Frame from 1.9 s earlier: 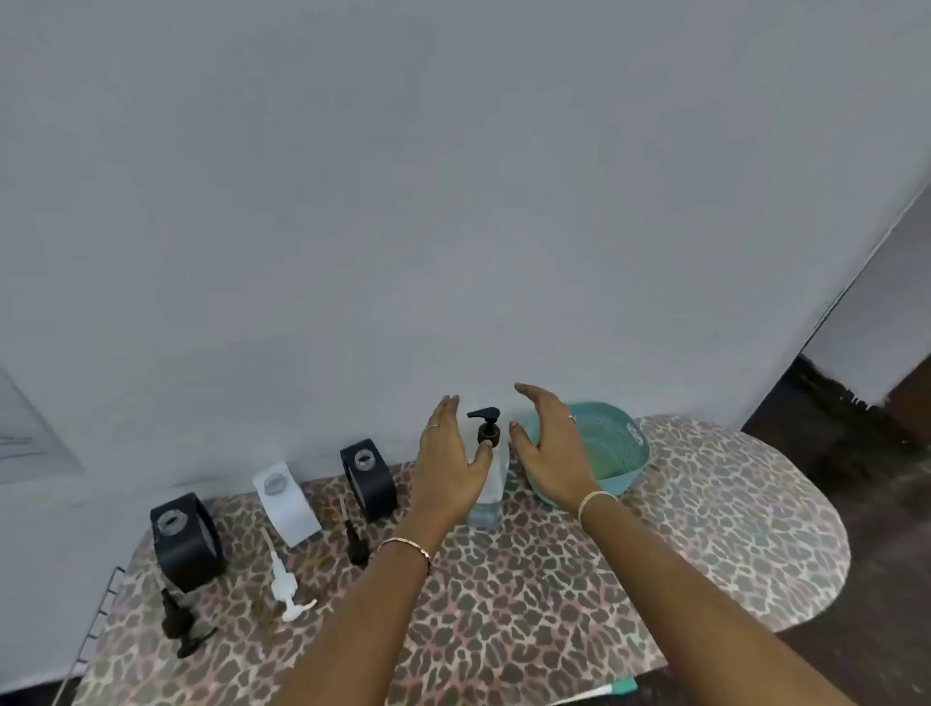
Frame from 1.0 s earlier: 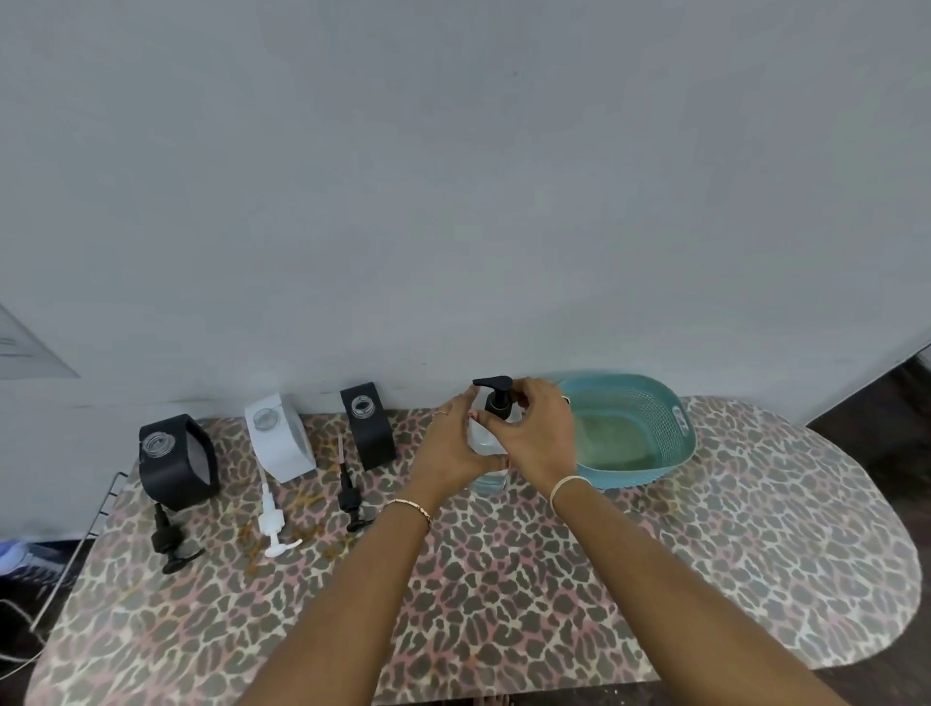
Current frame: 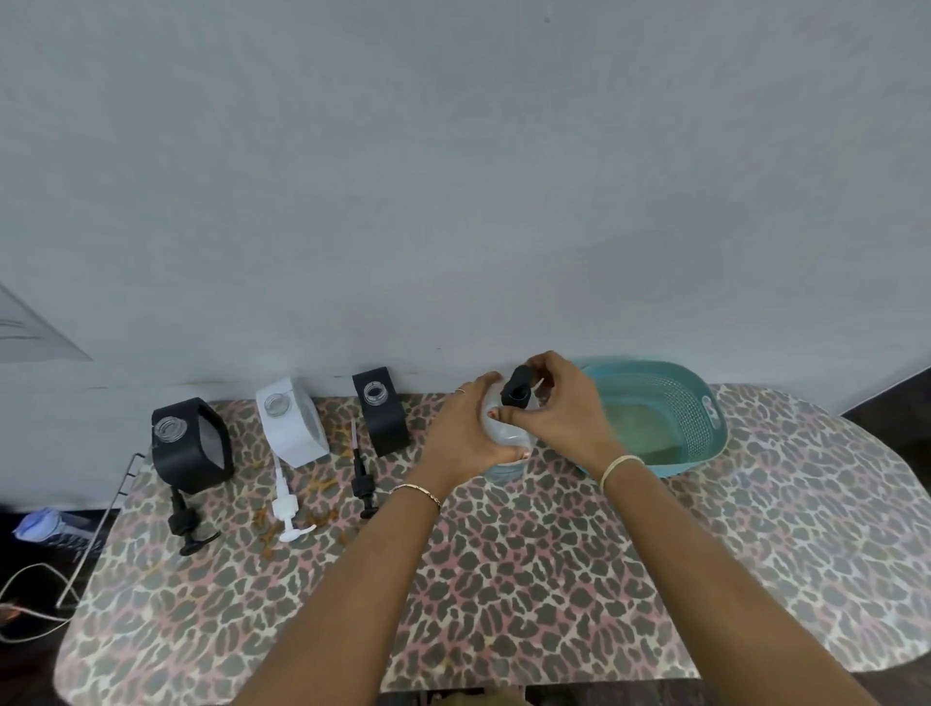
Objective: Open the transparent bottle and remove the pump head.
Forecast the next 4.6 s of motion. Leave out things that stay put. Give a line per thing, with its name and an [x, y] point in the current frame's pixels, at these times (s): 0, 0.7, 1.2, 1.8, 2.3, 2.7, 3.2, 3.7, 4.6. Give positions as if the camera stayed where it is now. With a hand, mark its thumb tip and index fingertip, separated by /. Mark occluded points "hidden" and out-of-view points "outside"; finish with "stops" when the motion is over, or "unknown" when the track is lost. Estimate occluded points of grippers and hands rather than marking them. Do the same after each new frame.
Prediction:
transparent plastic bottle: [506, 435] [493, 442] [491, 453] [483, 484] [485, 498] stops
black pump head with long tube: [516, 390] [496, 391] [496, 404] [493, 417] [495, 421] [494, 412] [493, 416] [493, 420] [737, 465]
left hand: [537, 453]/[505, 379] [515, 453]/[485, 390] [519, 462]/[483, 385] [506, 468]/[475, 387] [524, 464]/[480, 391] [524, 466]/[481, 395] [524, 460]/[471, 385] [526, 463]/[476, 388] [526, 469]/[482, 395]
right hand: [492, 410]/[520, 378] [484, 408]/[496, 385] [481, 426]/[492, 387] [483, 416]/[510, 407] [473, 415]/[500, 403] [511, 417]/[525, 400] [469, 410]/[494, 391] [479, 410]/[491, 389] [740, 407]/[723, 396]

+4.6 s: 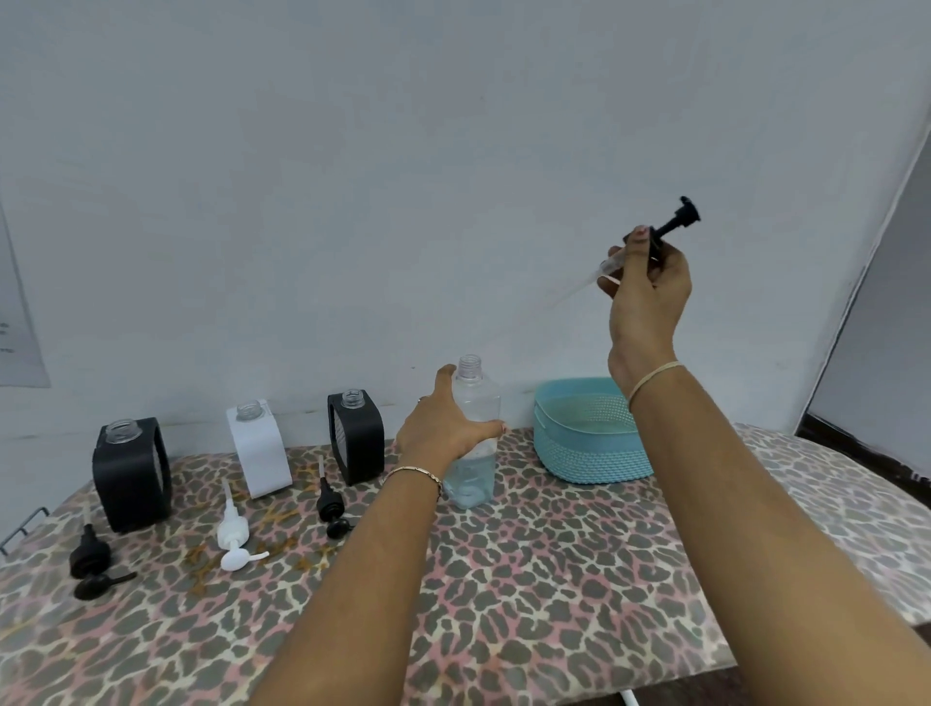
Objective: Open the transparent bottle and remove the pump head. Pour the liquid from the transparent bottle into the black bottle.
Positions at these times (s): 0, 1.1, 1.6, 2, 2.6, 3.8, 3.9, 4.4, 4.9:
transparent plastic bottle: [471, 435] [473, 434] [473, 433] [472, 434] [468, 430] [475, 436] [472, 439] [482, 441] [487, 447]
black pump head with long tube: [649, 243] [618, 474] [605, 498] [604, 499] stops
black square bottle: [356, 435] [356, 435] [356, 435] [356, 435] [356, 435] [385, 445] [392, 452] [409, 466] [412, 467]
left hand: [507, 425]/[457, 369] [506, 426]/[457, 371] [508, 427]/[458, 372] [509, 426]/[458, 370] [389, 378]/[347, 369] [393, 442]/[365, 426] [401, 451]/[373, 433] [419, 469]/[390, 448] [426, 458]/[396, 419]
right hand: [640, 229]/[631, 241] [593, 474]/[619, 472] [596, 502]/[613, 489] [585, 497]/[621, 473] [436, 462]/[497, 401] [439, 438]/[490, 411] [439, 445]/[486, 413] [479, 465]/[488, 410] [506, 461]/[484, 406]

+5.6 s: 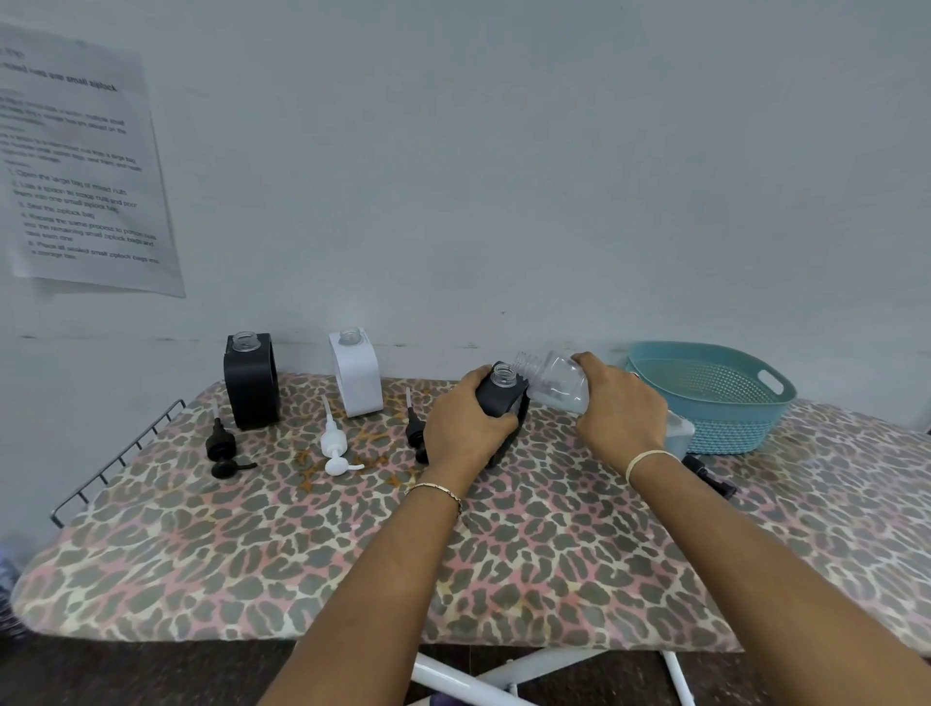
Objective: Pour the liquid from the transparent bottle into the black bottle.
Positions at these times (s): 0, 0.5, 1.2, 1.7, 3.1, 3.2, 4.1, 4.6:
transparent plastic bottle: [589, 399] [596, 392] [598, 389] [597, 388] [600, 384] stops
right hand: [602, 409]/[576, 354] [602, 395]/[574, 349] [604, 387]/[572, 345] [604, 387]/[575, 351] [604, 378]/[572, 346] [604, 378]/[572, 346] [600, 372]/[571, 345] [599, 369]/[571, 346]

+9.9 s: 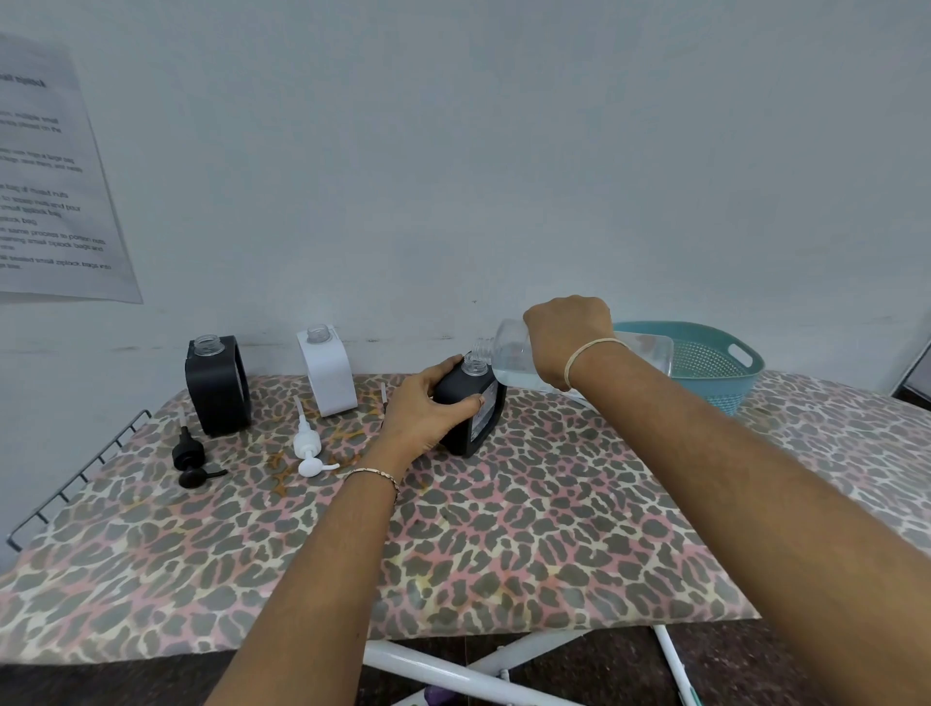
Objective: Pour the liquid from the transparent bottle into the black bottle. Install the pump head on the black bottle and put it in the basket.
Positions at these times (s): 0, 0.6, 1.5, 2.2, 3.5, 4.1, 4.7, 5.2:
transparent plastic bottle: [570, 355] [570, 355] [568, 371] [567, 390] [576, 376] stops
black pump head with short tube: [385, 429] [385, 429] [385, 429] [385, 429] [385, 429] [391, 440] [394, 401] [409, 272]
left hand: [480, 400]/[461, 356] [479, 400]/[461, 358] [480, 400]/[462, 357] [479, 399]/[461, 355] [456, 406]/[456, 341] [375, 440]/[407, 398] [391, 402]/[413, 375] [424, 272]/[426, 265]
right hand: [559, 342]/[541, 337] [560, 343]/[540, 335] [566, 385]/[547, 349] [544, 401]/[552, 354] [540, 382]/[611, 360] [439, 428]/[524, 376] [429, 438]/[519, 380] [432, 439]/[519, 380]

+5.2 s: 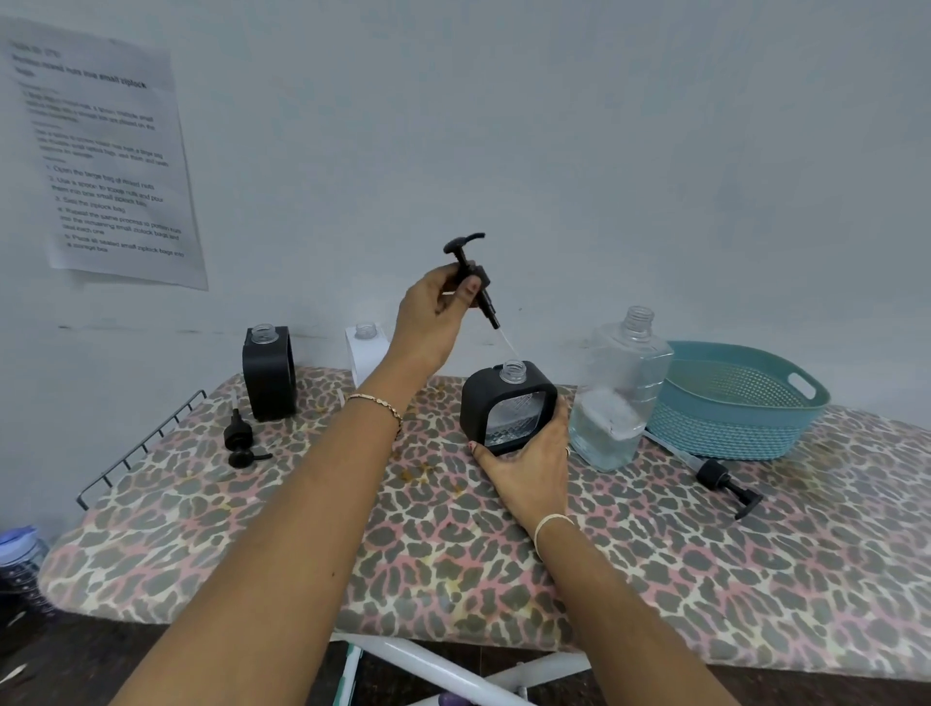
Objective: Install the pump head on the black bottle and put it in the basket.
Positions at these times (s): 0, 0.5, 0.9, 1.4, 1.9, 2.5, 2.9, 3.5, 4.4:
black pump head with short tube: [473, 277] [488, 272] [510, 330] [519, 353] stops
left hand: [476, 277]/[477, 270] [488, 269]/[490, 263] [514, 340]/[507, 321] [528, 360]/[519, 349] [493, 332]/[498, 352] [546, 359]/[524, 353] [534, 363]/[526, 341] [545, 362]/[506, 333] [541, 365]/[506, 353]

